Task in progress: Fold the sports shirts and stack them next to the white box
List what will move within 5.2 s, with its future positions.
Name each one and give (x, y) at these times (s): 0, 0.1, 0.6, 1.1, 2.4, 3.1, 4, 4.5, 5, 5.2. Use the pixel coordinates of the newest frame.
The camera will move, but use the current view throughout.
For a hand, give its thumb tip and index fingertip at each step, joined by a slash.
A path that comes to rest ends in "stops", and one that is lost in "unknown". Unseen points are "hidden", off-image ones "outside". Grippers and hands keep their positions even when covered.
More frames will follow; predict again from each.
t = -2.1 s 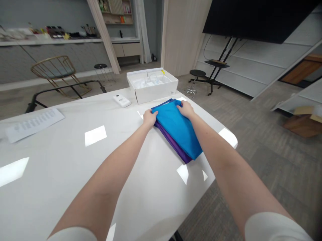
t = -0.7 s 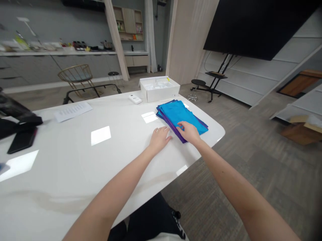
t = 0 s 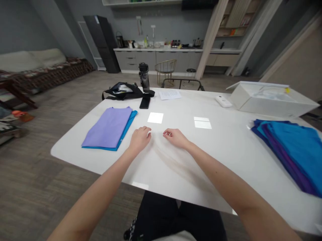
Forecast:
lavender printed sports shirt: (109, 127) (109, 127) (106, 125) (113, 122) (202, 159) (179, 161) (194, 163) (196, 151) (196, 154) (196, 154)
left hand: (149, 134)/(150, 131) (131, 132)/(133, 129) (111, 130)/(112, 131) (132, 124)/(135, 125) (184, 142)/(183, 145) (170, 137)/(168, 134) (192, 138)/(193, 139) (151, 122)/(152, 123) (176, 133)/(174, 130) (173, 134)/(172, 134)
right hand: (163, 135)/(163, 136) (146, 133)/(145, 134) (119, 127)/(119, 127) (138, 123)/(138, 125) (198, 149)/(195, 146) (176, 140)/(178, 138) (196, 143)/(198, 142) (217, 148)/(219, 153) (190, 136)/(195, 139) (192, 135)/(193, 137)

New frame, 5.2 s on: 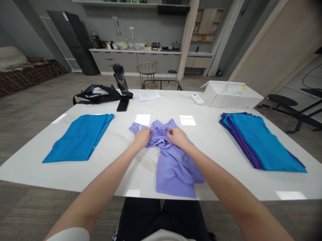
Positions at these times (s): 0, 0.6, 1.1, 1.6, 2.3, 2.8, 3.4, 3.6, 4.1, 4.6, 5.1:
lavender printed sports shirt: (171, 151) (169, 147) (169, 148) (172, 142) (174, 130) (175, 125) (175, 137) (170, 140) (170, 139) (172, 142) (173, 143)
left hand: (151, 134)/(151, 134) (136, 133)/(135, 131) (151, 127)/(148, 128) (162, 115)/(157, 111) (163, 107)/(162, 104) (188, 133)/(188, 130) (145, 156)/(151, 157) (131, 165)/(139, 164) (164, 177)/(164, 175) (157, 185)/(154, 180) (130, 189)/(136, 183)
right hand: (168, 132)/(169, 135) (214, 141)/(215, 143) (174, 126)/(175, 123) (178, 116)/(183, 112) (180, 107)/(183, 105) (191, 125)/(192, 126) (182, 178)/(184, 175) (187, 159)/(185, 158) (197, 165)/(199, 162) (213, 183)/(213, 180) (226, 196)/(219, 190)

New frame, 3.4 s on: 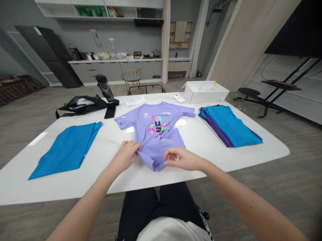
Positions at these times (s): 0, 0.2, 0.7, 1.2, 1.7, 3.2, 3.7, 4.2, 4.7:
lavender printed sports shirt: (157, 131) (155, 135) (156, 135) (158, 136) (158, 137) (159, 138) (159, 138) (159, 141) (159, 140)
left hand: (134, 152)/(140, 152) (123, 162)/(130, 161) (154, 167)/(154, 166) (148, 175)/(146, 172) (124, 184)/(130, 179) (122, 193)/(131, 186) (118, 190)/(127, 184) (115, 194)/(126, 189) (135, 172)/(136, 171)
right hand: (165, 160)/(167, 159) (172, 148)/(170, 148) (182, 152)/(184, 151) (195, 164)/(196, 163) (205, 172)/(201, 168) (214, 175)/(208, 172) (214, 174)/(210, 171) (219, 175)/(214, 174) (196, 161)/(196, 160)

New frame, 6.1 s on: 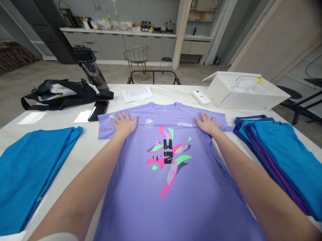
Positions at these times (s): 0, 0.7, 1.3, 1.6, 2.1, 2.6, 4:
lavender printed sports shirt: (169, 164) (169, 157) (170, 158) (170, 162) (166, 160) (172, 160) (171, 158)
right hand: (195, 117)/(201, 113) (198, 110)/(200, 109) (201, 124)/(204, 122) (216, 143)/(217, 135) (219, 125)/(214, 126) (212, 119)/(212, 118) (204, 112)/(210, 111)

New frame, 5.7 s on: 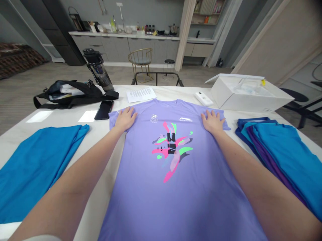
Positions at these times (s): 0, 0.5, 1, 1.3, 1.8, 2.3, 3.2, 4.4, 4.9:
lavender printed sports shirt: (172, 155) (172, 158) (172, 158) (172, 158) (172, 158) (173, 164) (173, 168) (172, 164) (172, 164)
left hand: (137, 113)/(135, 108) (157, 150)/(157, 138) (165, 208)/(167, 181) (156, 233)/(159, 200) outside/(148, 227) outside outside (138, 118)/(133, 112) (134, 117)/(126, 113)
right hand: (202, 113)/(206, 110) (190, 141)/(190, 131) (182, 201)/(180, 174) (200, 213)/(197, 185) outside/(224, 216) outside outside (206, 120)/(205, 117) (207, 117)/(211, 115)

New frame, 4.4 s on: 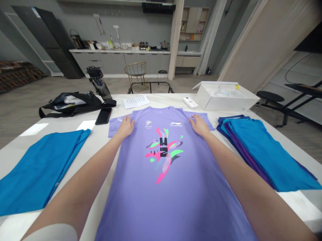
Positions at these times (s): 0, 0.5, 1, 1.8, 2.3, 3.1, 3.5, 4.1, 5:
lavender printed sports shirt: (164, 159) (164, 159) (163, 160) (165, 156) (164, 159) (162, 159) (158, 153) (154, 160) (155, 163)
left hand: (133, 121)/(129, 116) (130, 121)/(123, 118) (162, 108)/(163, 106) (178, 104)/(180, 105) (153, 108)/(154, 107) (154, 126)/(152, 129) (143, 108)/(140, 109) (146, 125)/(148, 119) (181, 167)/(185, 161)
right hand: (190, 119)/(191, 117) (193, 117)/(197, 116) (204, 115)/(202, 115) (207, 110)/(209, 112) (167, 113)/(168, 115) (167, 106)/(166, 107) (169, 102)/(168, 103) (164, 123)/(164, 120) (211, 186)/(215, 189)

